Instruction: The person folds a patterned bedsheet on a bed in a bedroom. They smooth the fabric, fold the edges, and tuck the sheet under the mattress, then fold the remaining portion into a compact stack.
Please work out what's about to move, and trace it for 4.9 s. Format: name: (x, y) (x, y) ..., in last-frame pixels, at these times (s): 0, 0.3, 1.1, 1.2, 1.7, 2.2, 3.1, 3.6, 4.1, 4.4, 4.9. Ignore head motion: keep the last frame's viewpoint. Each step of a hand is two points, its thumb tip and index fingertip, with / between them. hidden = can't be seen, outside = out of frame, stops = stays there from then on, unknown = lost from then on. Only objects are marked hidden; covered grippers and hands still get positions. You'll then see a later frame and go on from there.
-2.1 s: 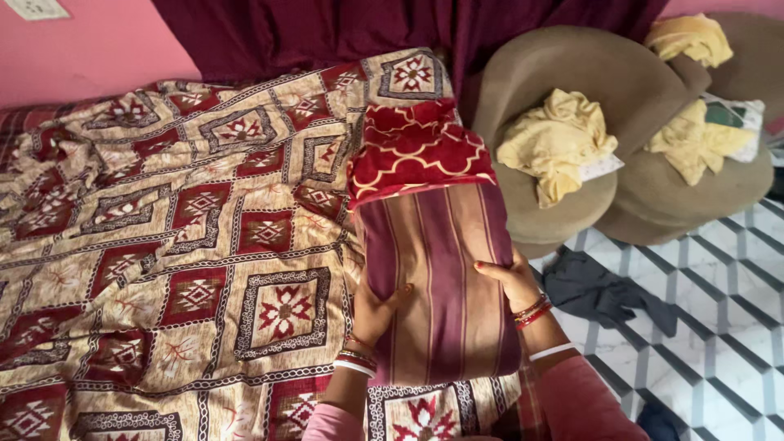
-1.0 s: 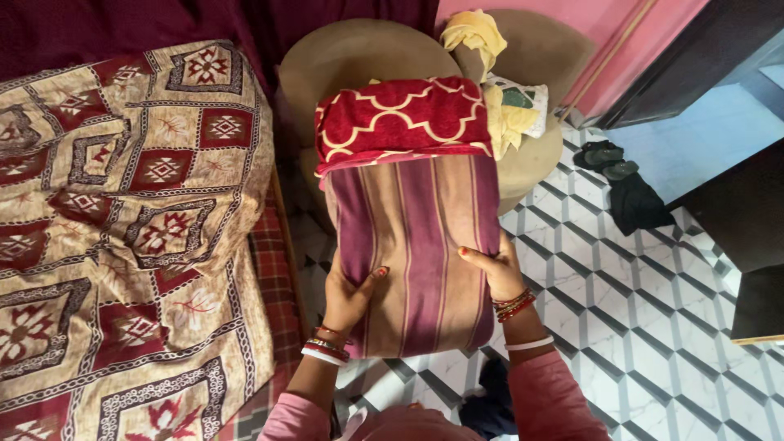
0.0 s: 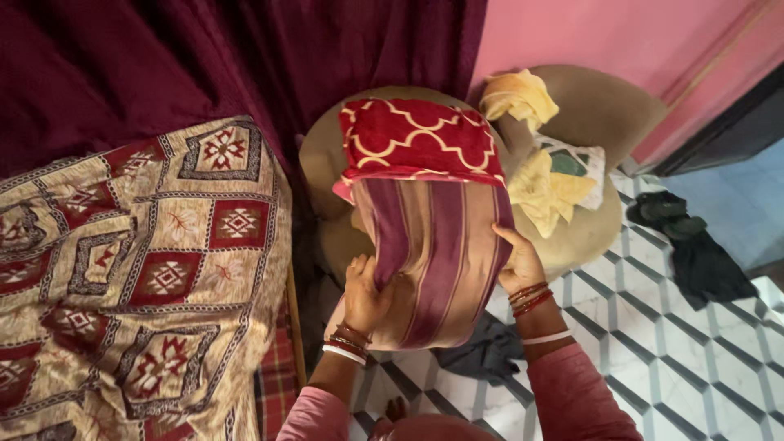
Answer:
striped pillow with red patterned end: (423, 220) (417, 195) (403, 161) (403, 158) stops
red and beige patterned bedsheet: (122, 288) (122, 288) (122, 288) (122, 288) (122, 288) (122, 288) outside outside outside outside outside
left hand: (391, 281)/(385, 258) (379, 239)/(376, 217) (386, 191)/(361, 179) (384, 188)/(359, 173) (351, 201)/(333, 184) (282, 282)/(259, 271) outside outside outside outside outside
right hand: (497, 231)/(493, 220) (475, 200)/(471, 191) (437, 154)/(451, 127) (427, 150)/(439, 120) (368, 169)/(366, 146) (284, 264)/(274, 243) outside outside outside outside outside

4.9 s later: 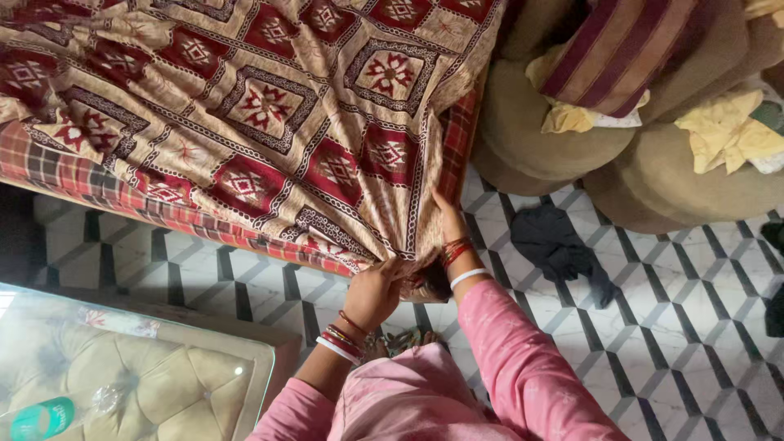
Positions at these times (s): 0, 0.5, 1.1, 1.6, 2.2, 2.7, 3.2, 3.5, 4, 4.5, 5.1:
red and beige patterned bedsheet: (276, 98) (281, 107) (292, 122) (283, 107) (278, 96) (262, 95) (265, 107) (264, 115) (243, 119) (268, 119) (278, 115)
left hand: (398, 279)/(399, 265) (411, 295)/(411, 293) (402, 259)/(392, 250) (269, 242)/(259, 235) (222, 212)/(205, 220) (181, 196)/(147, 215) (150, 201)/(152, 204) (143, 228)/(146, 229) (214, 244)/(190, 232) (382, 271)/(391, 265) (442, 223)/(438, 213)
right hand: (435, 187)/(424, 186) (486, 184)/(488, 181) (386, 241)/(377, 227) (327, 236)/(322, 205) (333, 205)/(342, 198) (296, 186)/(302, 181) (252, 195)/(248, 178) (263, 213)/(254, 191) (368, 223)/(379, 202) (461, 238)/(468, 236) (468, 221)/(466, 210)

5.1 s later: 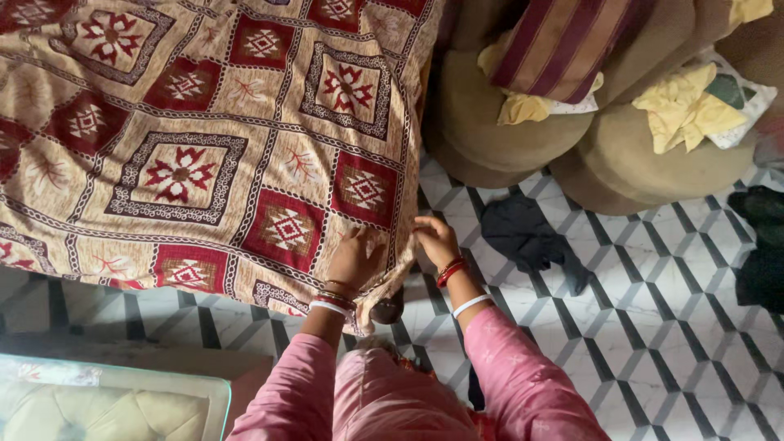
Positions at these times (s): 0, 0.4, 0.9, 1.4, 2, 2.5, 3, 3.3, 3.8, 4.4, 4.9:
red and beige patterned bedsheet: (196, 141) (221, 118) (230, 75) (226, 65) (275, 76) (296, 62) (310, 74) (311, 81) (306, 79) (304, 71) (298, 74)
left hand: (380, 245)/(376, 234) (408, 216)/(402, 201) (408, 139)/(397, 124) (425, 161)/(380, 124) (428, 133)/(395, 108) (393, 196)/(372, 174) (401, 254)/(361, 243) (365, 290)/(355, 284) (385, 286)/(354, 292) (348, 290)/(339, 286) (385, 285)/(383, 282)
right hand: (417, 234)/(415, 222) (429, 203)/(429, 196) (426, 134)/(424, 126) (418, 89)/(393, 64) (445, 67)/(434, 72) (421, 115)/(399, 112) (400, 221)/(368, 228) (391, 218)/(369, 228) (395, 208)/(386, 215) (392, 202)/(368, 214) (412, 194)/(394, 203)

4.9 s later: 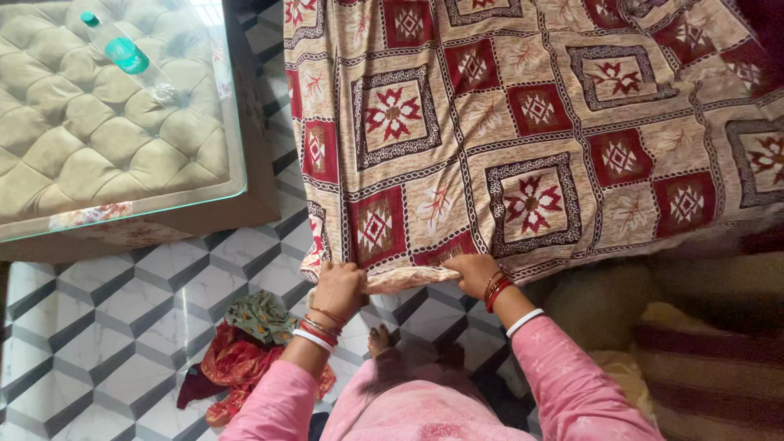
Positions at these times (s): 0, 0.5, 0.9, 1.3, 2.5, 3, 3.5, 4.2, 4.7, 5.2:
red and beige patterned bedsheet: (521, 123) (519, 132) (505, 136) (488, 132) (516, 134) (531, 147) (537, 146) (531, 139) (519, 135) (522, 128)
left hand: (359, 285)/(362, 282) (391, 285)/(371, 279) (324, 248)/(314, 256) (289, 268)/(285, 272) (378, 293)/(378, 282) (385, 290)/(389, 274) (392, 292)/(394, 285) (406, 287)/(399, 279) (400, 283)/(395, 283) (400, 277)/(393, 280)
right hand: (460, 278)/(443, 264) (418, 294)/(411, 280) (378, 266)/(370, 257) (360, 270)/(338, 261) (443, 284)/(430, 258) (505, 269)/(482, 247) (506, 277)/(505, 274) (436, 281)/(433, 275) (433, 275)/(430, 261) (410, 282)/(412, 282)

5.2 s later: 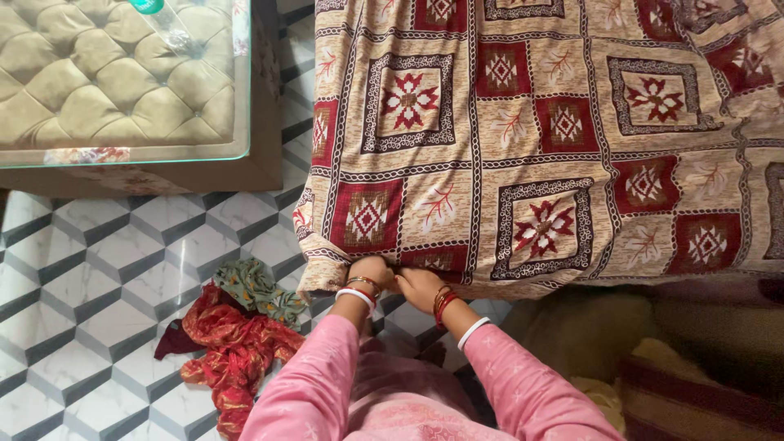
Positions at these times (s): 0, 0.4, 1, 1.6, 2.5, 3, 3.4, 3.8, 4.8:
red and beige patterned bedsheet: (545, 135) (529, 137) (509, 138) (514, 130) (546, 135) (549, 145) (510, 142) (524, 144) (521, 148)
left hand: (390, 269)/(383, 271) (361, 281)/(353, 260) (309, 261)/(314, 255) (310, 249)/(313, 242) (396, 210)/(397, 191) (485, 234)/(489, 223) (546, 253)/(549, 242) (587, 236)/(598, 222) (549, 283)/(561, 266)
right hand: (398, 278)/(401, 278) (392, 271)/(403, 279) (360, 259)/(355, 263) (365, 266)/(363, 263) (433, 227)/(429, 236) (526, 228)/(523, 228) (599, 258)/(582, 266) (611, 281)/(612, 274) (630, 269)/(652, 281)

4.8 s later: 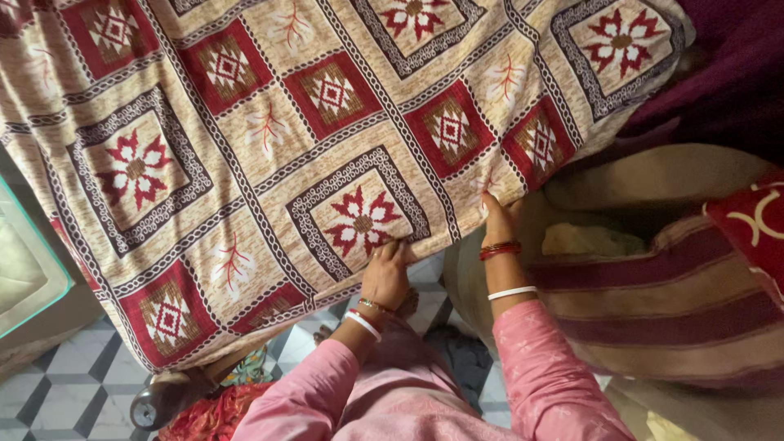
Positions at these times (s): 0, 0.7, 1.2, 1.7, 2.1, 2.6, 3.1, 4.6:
red and beige patterned bedsheet: (306, 141) (311, 141) (346, 140) (346, 138) (345, 134) (349, 123) (351, 134) (314, 129)
left hand: (400, 265)/(404, 241) (378, 270)/(374, 258) (293, 327)/(294, 303) (299, 292)/(308, 285) (285, 315)/(304, 290) (285, 292)/(320, 268) (281, 305)/(297, 288) (182, 349)/(207, 333)
right hand: (486, 193)/(515, 188) (428, 204)/(417, 209) (407, 197)/(401, 197) (405, 187)/(395, 198) (426, 189)/(403, 196) (422, 189)/(396, 182) (430, 194)/(404, 190) (422, 205)/(404, 193)

